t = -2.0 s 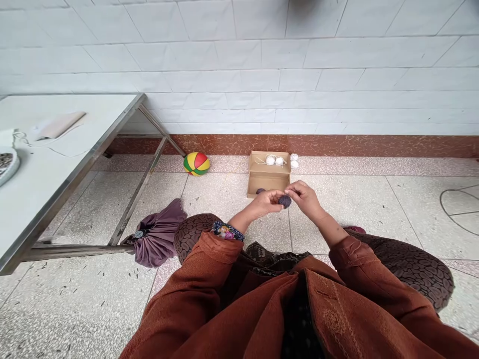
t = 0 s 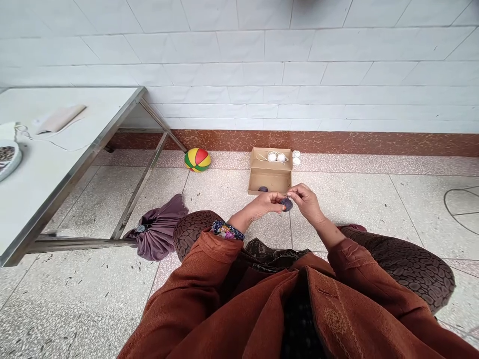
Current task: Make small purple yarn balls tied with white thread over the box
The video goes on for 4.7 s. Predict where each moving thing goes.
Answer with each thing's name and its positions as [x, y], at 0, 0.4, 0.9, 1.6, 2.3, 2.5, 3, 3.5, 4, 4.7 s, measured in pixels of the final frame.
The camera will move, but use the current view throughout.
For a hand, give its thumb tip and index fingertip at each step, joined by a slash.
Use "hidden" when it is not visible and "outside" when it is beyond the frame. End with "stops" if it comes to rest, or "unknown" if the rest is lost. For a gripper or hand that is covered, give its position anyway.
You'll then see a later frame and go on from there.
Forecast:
purple yarn ball: [287, 204] [282, 196] [281, 198] [281, 196] [276, 191] [281, 199] [284, 202] [278, 197] [279, 195] [283, 200]
left hand: [287, 210]/[287, 202] [283, 201]/[281, 193] [284, 205]/[282, 194] [284, 203]/[282, 193] [279, 197]/[278, 188] [283, 205]/[284, 194] [283, 206]/[287, 192] [282, 205]/[283, 193] [280, 202]/[281, 191] [284, 204]/[284, 196]
right hand: [287, 192]/[288, 196] [283, 198]/[285, 202] [283, 192]/[284, 196] [287, 195]/[285, 197] [280, 205]/[279, 207] [287, 195]/[286, 198] [286, 196]/[286, 202] [283, 201]/[283, 204] [280, 205]/[280, 209] [284, 201]/[285, 206]

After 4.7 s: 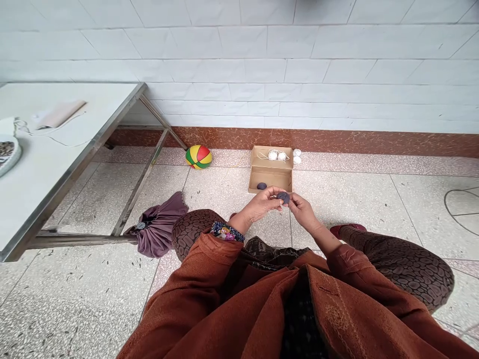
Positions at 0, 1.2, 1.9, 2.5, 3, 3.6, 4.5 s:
right hand: [285, 199]/[285, 204] [283, 199]/[282, 203] [283, 202]/[282, 204] [281, 209]/[281, 212] [285, 196]/[285, 201] [287, 192]/[287, 197] [282, 196]/[281, 200]

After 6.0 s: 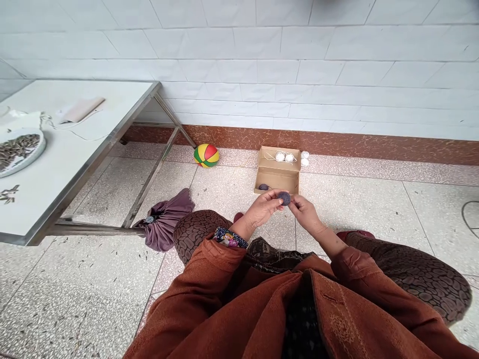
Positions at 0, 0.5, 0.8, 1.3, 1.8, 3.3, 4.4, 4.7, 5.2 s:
right hand: [287, 201]/[287, 206] [288, 195]/[287, 199] [285, 201]/[287, 207] [292, 191]/[292, 195] [286, 205]/[289, 211] [295, 194]/[293, 197] [285, 214]/[281, 214] [298, 199]/[296, 202] [294, 193]/[293, 197]

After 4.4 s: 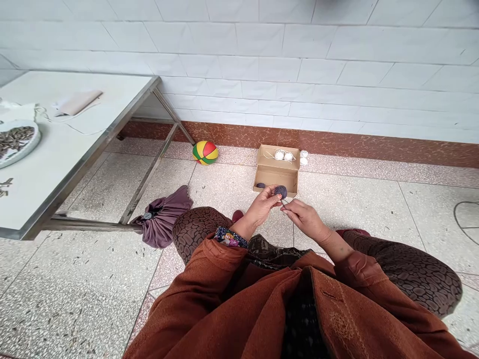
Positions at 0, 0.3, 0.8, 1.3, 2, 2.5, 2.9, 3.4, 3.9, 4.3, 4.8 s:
purple yarn ball: [281, 191] [282, 195] [290, 202] [288, 199] [285, 200] [282, 195] [284, 198] [291, 202] [281, 198] [290, 204] [281, 196]
left hand: [282, 196]/[281, 189] [284, 199]/[284, 191] [288, 205]/[291, 191] [286, 202]/[289, 196] [287, 205]/[289, 197] [282, 200]/[281, 193] [287, 204]/[282, 197] [288, 208]/[292, 196] [285, 203]/[281, 195] [288, 209]/[291, 197] [282, 201]/[280, 193]
right hand: [285, 211]/[281, 211] [298, 196]/[296, 199] [294, 191]/[293, 194] [289, 201]/[288, 203] [295, 192]/[292, 195] [288, 206]/[286, 210] [287, 212]/[281, 213] [295, 201]/[293, 205] [287, 212]/[283, 213] [294, 201]/[291, 205] [286, 217]/[282, 219]

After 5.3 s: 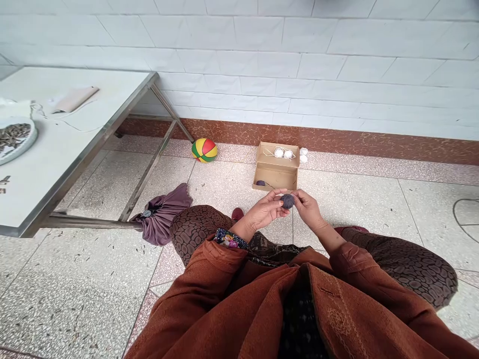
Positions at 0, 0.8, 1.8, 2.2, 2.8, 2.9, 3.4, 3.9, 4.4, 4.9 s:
purple yarn ball: [287, 201] [288, 207] [289, 207] [280, 196] [300, 186] [299, 172] [291, 158] [280, 145] [286, 147] [295, 157]
left hand: [284, 204]/[288, 192] [289, 211]/[289, 202] [287, 212]/[288, 199] [282, 201]/[279, 193] [299, 191]/[299, 176] [297, 176]/[297, 169] [293, 165]/[287, 147] [285, 147]/[278, 143] [285, 147]/[284, 145] [296, 158]/[294, 154]
right hand: [291, 196]/[290, 201] [294, 197]/[292, 200] [293, 198]/[290, 201] [287, 215]/[284, 217] [304, 175]/[300, 179] [302, 176]/[298, 180] [292, 146]/[290, 151] [281, 160]/[279, 163] [287, 157]/[285, 161] [299, 149]/[297, 154]

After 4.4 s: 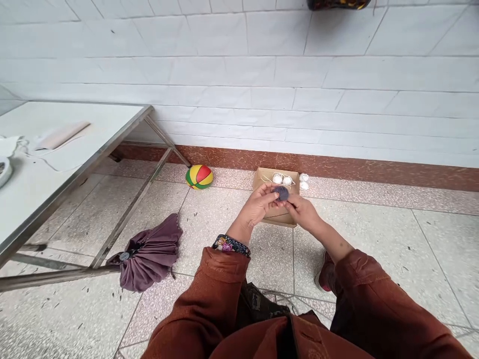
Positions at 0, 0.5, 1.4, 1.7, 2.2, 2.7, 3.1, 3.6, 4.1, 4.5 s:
purple yarn ball: [281, 193] [293, 206] [287, 212] [273, 197] [286, 210] [285, 211] [277, 202] [286, 210] [280, 205] [289, 212]
left hand: [281, 196]/[279, 190] [293, 210]/[291, 201] [285, 214]/[284, 205] [274, 199]/[272, 192] [284, 211]/[284, 199] [285, 215]/[285, 202] [277, 204]/[278, 196] [284, 211]/[287, 199] [280, 206]/[280, 199] [288, 212]/[291, 198]
right hand: [284, 202]/[282, 205] [298, 194]/[296, 198] [286, 198]/[289, 204] [281, 214]/[277, 216] [287, 199]/[287, 205] [290, 206]/[289, 209] [282, 213]/[280, 216] [289, 203]/[289, 208] [285, 215]/[283, 218] [291, 202]/[289, 208]

